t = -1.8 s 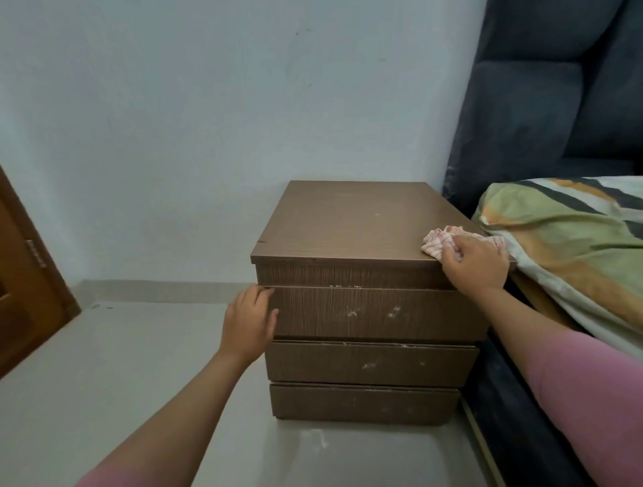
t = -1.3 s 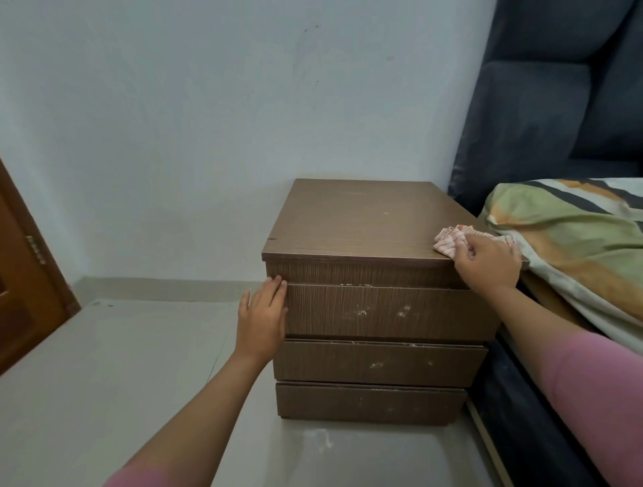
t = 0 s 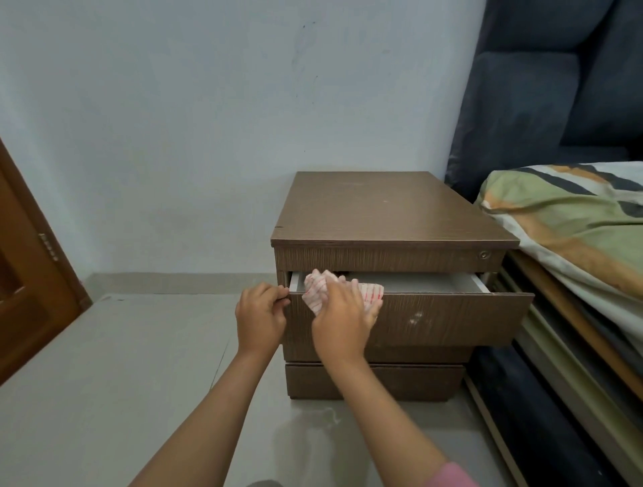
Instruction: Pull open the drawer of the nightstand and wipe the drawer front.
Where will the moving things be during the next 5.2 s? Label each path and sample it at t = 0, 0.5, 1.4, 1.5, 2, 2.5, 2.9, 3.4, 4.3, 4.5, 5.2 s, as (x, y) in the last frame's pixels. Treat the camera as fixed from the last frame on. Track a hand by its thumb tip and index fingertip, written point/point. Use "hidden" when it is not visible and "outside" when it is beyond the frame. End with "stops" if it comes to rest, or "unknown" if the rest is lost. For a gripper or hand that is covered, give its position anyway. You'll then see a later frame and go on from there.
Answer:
pink and white checked cloth: (340, 292) (383, 297) (463, 295) (469, 296) (493, 296) (508, 293) (512, 295) (514, 296) (502, 322) (501, 329) (476, 333)
right hand: (328, 305)/(330, 274) (367, 302)/(372, 283) (447, 297)/(452, 289) (453, 297)/(457, 291) (471, 293)/(495, 283) (490, 289)/(524, 284) (488, 294)/(503, 279) (478, 288)/(490, 274) (478, 307)/(513, 306) (482, 316)/(515, 316) (453, 317)/(487, 314)

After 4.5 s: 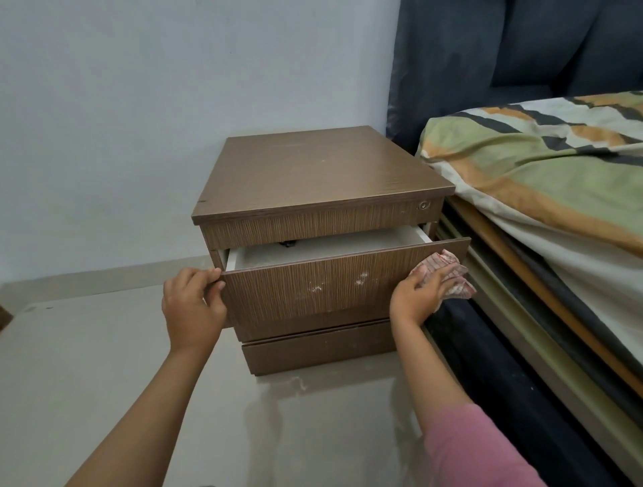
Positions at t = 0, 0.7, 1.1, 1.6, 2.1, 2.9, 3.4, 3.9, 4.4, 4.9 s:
pink and white checked cloth: (442, 276) (420, 284) (385, 281) (364, 269) (353, 279) (300, 283) (302, 291) (284, 294) (283, 283) (341, 260)
brown wood-grain drawer: (348, 282) (347, 282) (345, 282) (342, 280) (338, 282) (331, 280) (327, 282) (325, 281) (323, 281) (327, 271)
left hand: (215, 285)/(218, 276) (215, 285)/(219, 275) (215, 283)/(218, 275) (215, 280)/(218, 271) (215, 279)/(218, 271) (212, 276)/(219, 268) (194, 280)/(215, 264) (189, 281)/(214, 264) (210, 276)/(214, 262) (212, 264)/(216, 256)
right hand: (424, 266)/(455, 262) (397, 272)/(429, 264) (357, 271)/(389, 260) (332, 264)/(365, 251) (322, 272)/(358, 260) (266, 282)/(296, 262) (268, 289)/(297, 270) (248, 299)/(270, 274) (246, 286)/(273, 261) (300, 268)/(330, 240)

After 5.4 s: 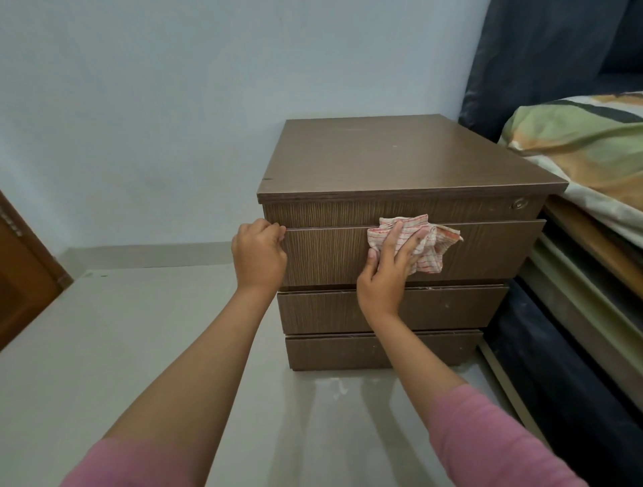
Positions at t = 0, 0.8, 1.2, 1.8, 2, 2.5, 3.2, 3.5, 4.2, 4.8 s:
pink and white checked cloth: (412, 243) (426, 251) (426, 251) (391, 316) (362, 315) (381, 315) (435, 314) (456, 313) (496, 311) (506, 307)
brown wood-grain drawer: (389, 309) (389, 309) (392, 309) (399, 314) (401, 318) (403, 320) (402, 323) (402, 322) (405, 322) (408, 320)
left hand: (274, 236)/(280, 241) (290, 318)/(285, 298) (283, 306)/(283, 294) (282, 303)/(282, 304) (283, 309)/(282, 311) (285, 312)/(283, 313) stops
right hand: (374, 247)/(398, 223) (386, 253)/(411, 229) (391, 256)/(412, 229) (364, 319)/(387, 298) (335, 316)/(356, 295) (354, 310)/(376, 293) (408, 307)/(427, 291) (429, 306)/(448, 291) (470, 301)/(489, 290) (486, 300)/(511, 294)

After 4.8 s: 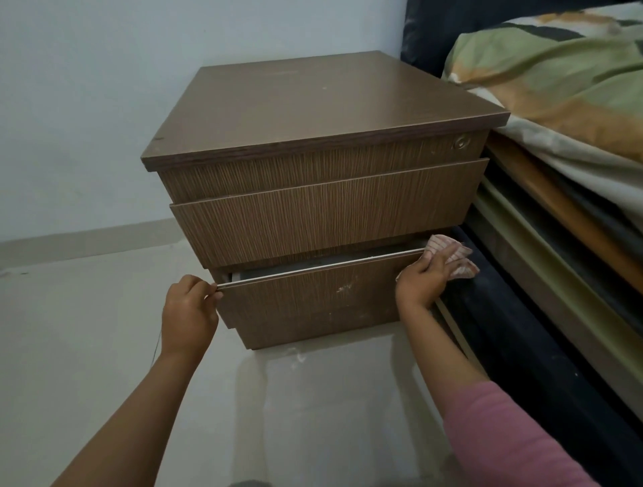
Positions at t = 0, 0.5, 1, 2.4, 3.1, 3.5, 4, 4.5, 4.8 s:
pink and white checked cloth: (448, 258) (445, 260) (446, 264) (449, 255) (464, 248) (429, 267) (422, 268) (455, 258) (438, 258)
brown wood-grain drawer: (344, 286) (345, 287) (338, 292) (336, 302) stops
right hand: (428, 253)/(453, 244) (425, 253)/(453, 246) (429, 255)/(456, 248) (430, 243)/(444, 228) (451, 243)/(473, 233) (414, 262)/(443, 251) (402, 262)/(429, 248) (440, 250)/(459, 235) (421, 261)/(446, 243)

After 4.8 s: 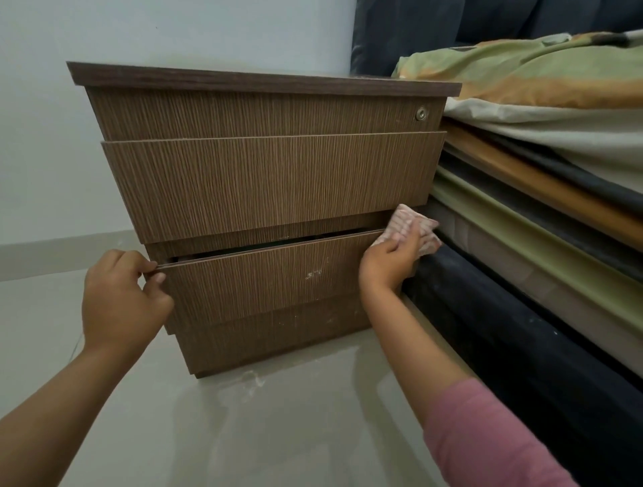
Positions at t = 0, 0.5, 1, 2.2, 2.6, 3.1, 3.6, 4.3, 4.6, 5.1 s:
pink and white checked cloth: (410, 232) (411, 239) (402, 264) (408, 236) (413, 247) (344, 260) (332, 253) (316, 264) (253, 295) (256, 278)
right hand: (394, 236)/(415, 218) (394, 233)/(411, 217) (394, 255)/(418, 250) (387, 229)/(404, 212) (399, 241)/(428, 233) (318, 257)/(351, 237) (308, 249)/(343, 230) (283, 264)/(322, 243) (215, 304)/(246, 270) (221, 282)/(257, 255)

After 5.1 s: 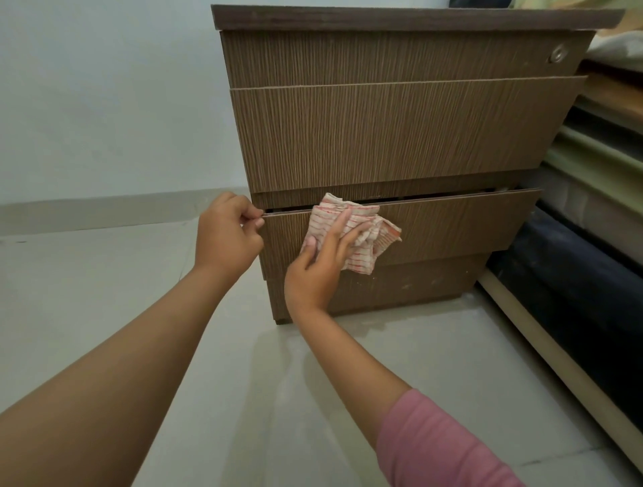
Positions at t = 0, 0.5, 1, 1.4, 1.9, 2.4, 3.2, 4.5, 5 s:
pink and white checked cloth: (350, 233) (323, 253) (395, 226) (401, 217) (401, 215) (399, 217) (368, 295) (401, 290) (450, 281)
brown wood-grain drawer: (402, 235) (402, 233) (400, 230) (395, 227) stops
brown wood-grain drawer: (377, 287) (377, 287) (377, 287) (377, 287) (377, 287) (381, 285) (385, 288) (383, 306) (392, 303)
left hand: (254, 221)/(257, 219) (255, 217)/(257, 217) (252, 215)/(257, 216) (252, 210)/(257, 209) (262, 262)/(257, 255) (271, 280)/(266, 267) (268, 281)/(270, 279) (266, 303)/(264, 297) (274, 298)/(272, 293)
right hand: (316, 235)/(352, 210) (292, 262)/(319, 231) (362, 226)/(401, 200) (369, 217)/(404, 189) (367, 217)/(404, 190) (369, 218)/(402, 193) (359, 300)/(378, 284) (380, 280)/(402, 273) (432, 273)/(450, 265)

